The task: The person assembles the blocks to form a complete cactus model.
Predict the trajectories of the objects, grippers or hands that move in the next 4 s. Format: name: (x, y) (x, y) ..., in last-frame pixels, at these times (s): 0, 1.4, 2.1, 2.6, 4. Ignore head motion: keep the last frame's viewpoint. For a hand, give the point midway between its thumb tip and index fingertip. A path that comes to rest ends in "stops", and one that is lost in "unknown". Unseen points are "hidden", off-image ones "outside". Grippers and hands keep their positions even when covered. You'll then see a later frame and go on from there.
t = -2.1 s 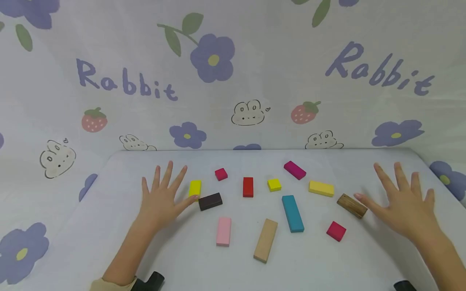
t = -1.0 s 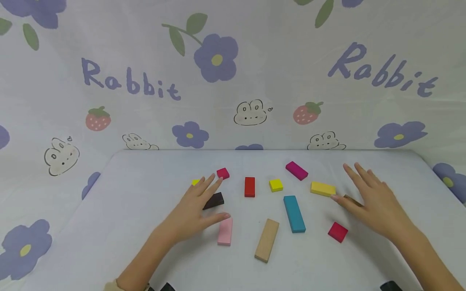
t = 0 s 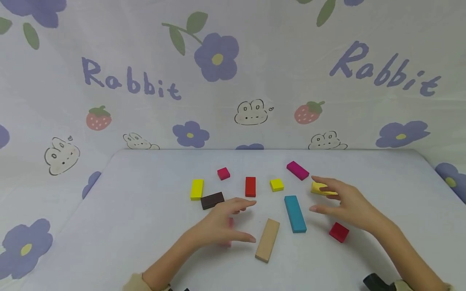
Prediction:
long light wooden block: (267, 240) (268, 241) (265, 229) (264, 218) (264, 217)
long blue block: (295, 213) (295, 213) (295, 219) (288, 241) (277, 260)
left hand: (258, 213) (271, 230) (267, 220) (266, 209) (263, 209)
right hand: (307, 189) (292, 207) (292, 212) (285, 231) (279, 251)

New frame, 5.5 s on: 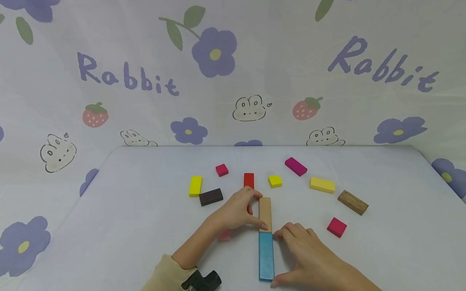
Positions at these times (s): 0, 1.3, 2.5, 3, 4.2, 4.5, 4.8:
light pink block: (224, 234) (227, 225) (209, 224) stops
left hand: (266, 205) (246, 217) (225, 217) (254, 218) (274, 229) stops
right hand: (271, 249) (282, 229) (330, 200) (335, 187) (345, 193) stops

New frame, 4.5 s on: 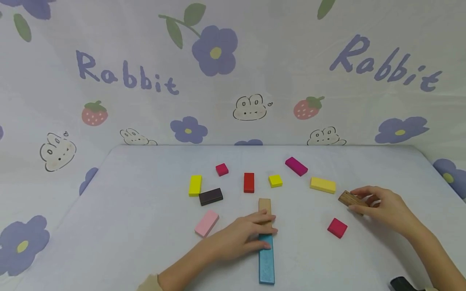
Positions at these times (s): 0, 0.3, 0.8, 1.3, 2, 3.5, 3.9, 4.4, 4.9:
brown wood-grain block: (352, 201) (353, 202) (353, 202) (347, 197) (326, 192) (284, 203) stops
right hand: (345, 196) (345, 196) (345, 196) (338, 194) (320, 189) (281, 198) (280, 200) stops

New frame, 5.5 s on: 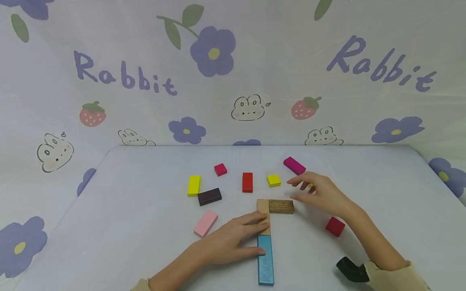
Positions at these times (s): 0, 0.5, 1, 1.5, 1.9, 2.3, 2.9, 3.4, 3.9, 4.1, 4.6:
pale yellow block: (315, 187) (315, 187) (320, 185) (320, 186) (318, 187) (318, 187) (308, 187) (299, 188) (295, 189) stops
right hand: (289, 186) (305, 175) (313, 176) (316, 179) (317, 181) (317, 183) (308, 184) (300, 185) (295, 185) stops

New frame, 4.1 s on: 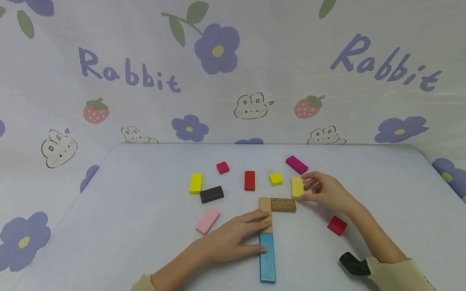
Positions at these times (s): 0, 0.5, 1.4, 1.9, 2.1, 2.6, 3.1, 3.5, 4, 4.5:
right hand: (297, 185) (296, 182) (293, 184) (294, 185) (293, 185) (293, 185) (296, 182) (305, 181) (325, 197) (332, 215)

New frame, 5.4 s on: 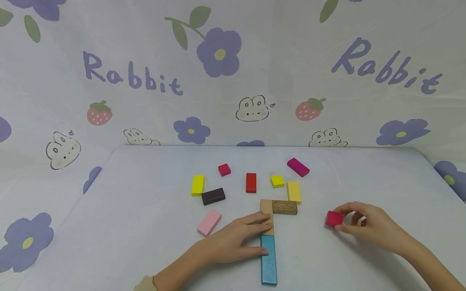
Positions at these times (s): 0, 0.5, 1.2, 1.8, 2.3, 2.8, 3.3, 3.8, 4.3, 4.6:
crimson square block: (334, 219) (320, 208) (296, 197) (278, 191) (268, 191) stops
right hand: (330, 214) (316, 203) (295, 192) (279, 188) (269, 187) (267, 188) (265, 188) stops

